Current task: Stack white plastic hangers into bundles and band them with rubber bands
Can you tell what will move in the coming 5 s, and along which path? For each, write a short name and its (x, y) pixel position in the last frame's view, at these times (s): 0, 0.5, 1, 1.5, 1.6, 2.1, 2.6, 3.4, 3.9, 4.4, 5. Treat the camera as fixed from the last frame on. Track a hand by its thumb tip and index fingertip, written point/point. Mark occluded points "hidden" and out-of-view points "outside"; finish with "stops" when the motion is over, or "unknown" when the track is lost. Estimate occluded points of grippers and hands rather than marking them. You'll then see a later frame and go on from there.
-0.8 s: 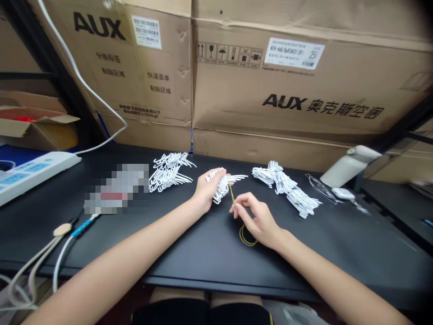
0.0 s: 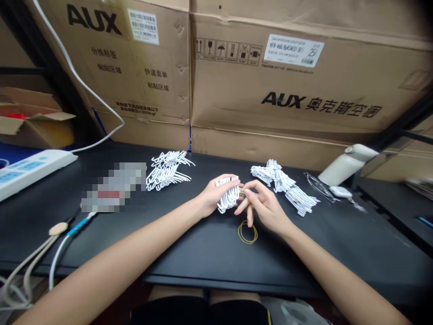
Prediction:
bundle of white plastic hangers: (229, 194) (226, 187) (231, 195) (235, 199) (234, 197) (234, 198) (237, 196) (238, 194) (235, 194) (236, 194) (237, 189)
left hand: (241, 182)/(238, 178) (236, 175)/(234, 171) (241, 185)/(245, 181) (246, 192)/(246, 184) (245, 190)/(245, 183) (246, 190)/(246, 183) (247, 204)/(244, 187) (247, 214)/(237, 190) (246, 213)/(240, 192) (241, 214)/(242, 190) (242, 197)/(245, 185)
right hand: (246, 192)/(244, 194) (245, 195)/(242, 195) (256, 191)/(254, 195) (253, 180)/(255, 190) (253, 181)/(251, 184) (252, 185)/(260, 179) (248, 192)/(241, 185) (229, 198)/(227, 190) (228, 201)/(235, 195) (235, 204)/(230, 196) (249, 196)/(248, 176)

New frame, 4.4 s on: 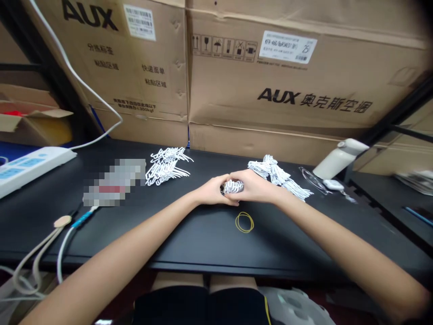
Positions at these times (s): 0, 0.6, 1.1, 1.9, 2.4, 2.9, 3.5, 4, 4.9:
bundle of white plastic hangers: (233, 187) (234, 182) (233, 186) (232, 184) (242, 191) (247, 191) (251, 195) (251, 193) (237, 187)
left hand: (238, 206)/(239, 184) (238, 190)/(241, 179) (238, 193)/(241, 186) (238, 189)/(238, 186) (247, 194)/(240, 181) (240, 189)/(244, 187) (242, 192)/(240, 193) (240, 191)/(239, 192) (242, 198)/(246, 183)
right hand: (232, 196)/(227, 189) (245, 188)/(245, 169) (245, 187)/(242, 187) (248, 187)/(246, 187) (242, 185)/(240, 178) (247, 181)/(243, 178) (245, 185)/(244, 182) (247, 181)/(245, 179) (241, 191)/(238, 190)

